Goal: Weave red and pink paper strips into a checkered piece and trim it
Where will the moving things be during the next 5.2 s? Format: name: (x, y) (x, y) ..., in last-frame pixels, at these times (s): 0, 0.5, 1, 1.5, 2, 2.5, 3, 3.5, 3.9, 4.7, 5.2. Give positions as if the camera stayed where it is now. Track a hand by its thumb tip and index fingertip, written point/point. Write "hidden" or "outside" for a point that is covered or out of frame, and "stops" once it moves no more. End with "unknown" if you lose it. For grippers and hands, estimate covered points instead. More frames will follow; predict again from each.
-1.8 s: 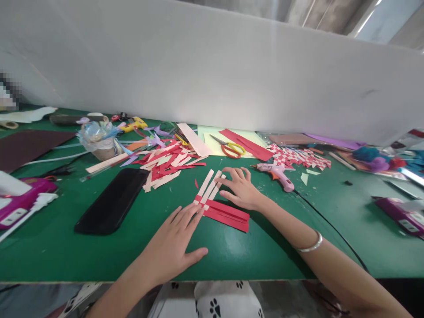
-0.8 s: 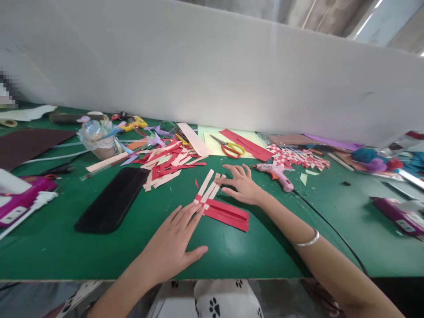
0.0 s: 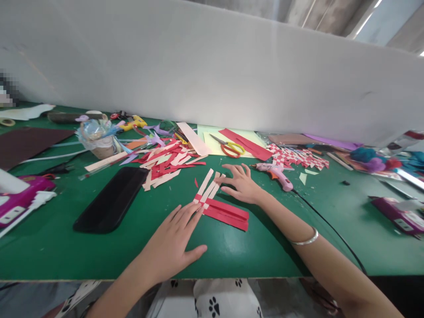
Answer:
right hand: (221, 188)/(214, 182) (222, 187)/(215, 181) (224, 182)/(217, 179) (223, 184)/(217, 174) (220, 193)/(211, 189) (222, 199)/(216, 186) (221, 233)/(212, 202) (211, 225)/(210, 201) (220, 224)/(215, 217) (221, 229)/(212, 207) (220, 231)/(210, 207)

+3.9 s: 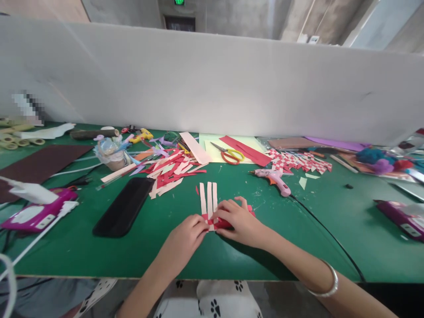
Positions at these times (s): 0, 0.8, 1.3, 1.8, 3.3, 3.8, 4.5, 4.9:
pink hot glue gun: (274, 177) (274, 177) (274, 177) (274, 177) (274, 177) (274, 177) (277, 172) (252, 192)
left hand: (206, 230)/(212, 231) (209, 233)/(209, 214) (209, 235)/(210, 213) (215, 251)/(214, 219) (193, 210)/(191, 218) (225, 210)/(221, 206) (200, 202)/(200, 215) (197, 204)/(196, 215)
right hand: (218, 229)/(214, 223) (219, 234)/(211, 214) (218, 236)/(210, 213) (220, 234)/(212, 214) (235, 212)/(229, 207) (229, 203)/(216, 190) (282, 182)/(283, 177) (256, 212)/(259, 193)

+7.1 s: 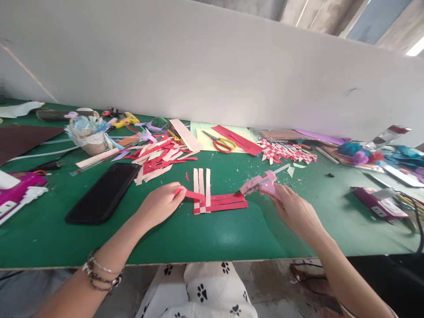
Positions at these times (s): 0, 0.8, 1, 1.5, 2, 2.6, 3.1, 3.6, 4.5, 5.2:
pink hot glue gun: (264, 184) (270, 175) stops
left hand: (185, 188)/(181, 203) (189, 186)/(180, 202) (206, 187)/(198, 196) (206, 222)/(207, 207) (219, 236)/(212, 205) (220, 236)/(213, 205) (220, 235)/(215, 204) (218, 234)/(212, 199) (216, 232)/(212, 199) (213, 231)/(212, 198)
right hand: (273, 197)/(271, 191) (265, 176)/(270, 176) (223, 185)/(223, 169) (232, 189)/(228, 187) (236, 190)/(232, 187) (239, 191)/(234, 189) (238, 191)/(234, 187) (222, 202)/(210, 202) (234, 201)/(221, 197) (248, 198)/(241, 194)

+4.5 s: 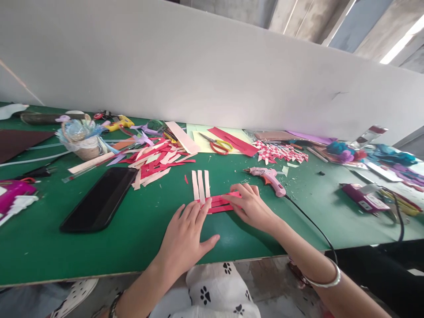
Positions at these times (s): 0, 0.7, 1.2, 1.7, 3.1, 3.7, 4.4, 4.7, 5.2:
left hand: (219, 233)/(213, 201) (216, 232)/(213, 200) (215, 230)/(213, 200) (215, 230)/(213, 201) (207, 207)/(205, 211) (213, 215)/(213, 214) (206, 227)/(217, 210) (214, 234)/(215, 206) (207, 208)/(205, 217)
right hand: (234, 202)/(221, 199) (247, 198)/(240, 195) (231, 214)/(226, 208) (234, 212)/(225, 208) (225, 218)/(219, 217) (221, 215)/(207, 201) (220, 216)/(208, 213) (220, 221)/(208, 211) (218, 224)/(205, 228)

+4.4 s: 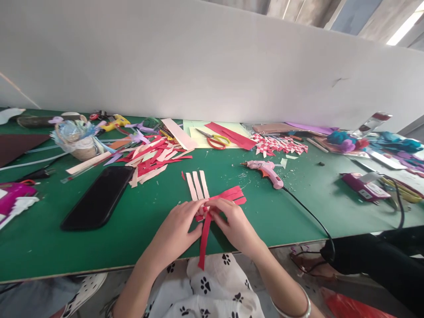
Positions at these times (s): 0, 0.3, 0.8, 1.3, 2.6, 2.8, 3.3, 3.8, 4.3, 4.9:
pink hot glue gun: (266, 170) (266, 170) (266, 170) (263, 169) (235, 195) (238, 195) (251, 191) (263, 187) (277, 184) (278, 178)
left hand: (201, 221)/(212, 204) (209, 227)/(209, 201) (202, 203)/(200, 212) (193, 206)/(201, 207) (190, 206)/(199, 211) (191, 207)/(199, 211) (191, 206)/(200, 210) (191, 206)/(199, 208) (191, 206)/(200, 208) (194, 212)/(201, 210)
right hand: (215, 211)/(202, 208) (215, 215)/(203, 206) (213, 218)/(199, 223) (266, 172)/(269, 176) (244, 209)/(245, 197) (248, 207)/(248, 197) (262, 203)/(260, 195) (274, 200)/(273, 193) (286, 196)/(284, 188) (189, 222)/(187, 193)

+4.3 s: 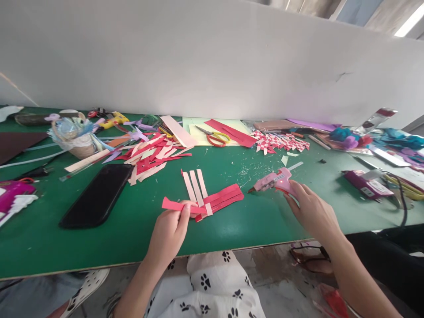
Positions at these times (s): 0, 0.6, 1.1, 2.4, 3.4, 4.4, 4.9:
left hand: (190, 204)/(199, 206) (193, 210)/(200, 208) (201, 219)/(206, 217) (200, 219)/(209, 217) (201, 220)/(206, 218) stops
right hand: (286, 193)/(285, 185) (187, 220)/(186, 190) (230, 193)/(223, 191) (239, 195)/(233, 197) (241, 195)/(235, 192) (247, 213)/(227, 206) (258, 203)/(241, 196)

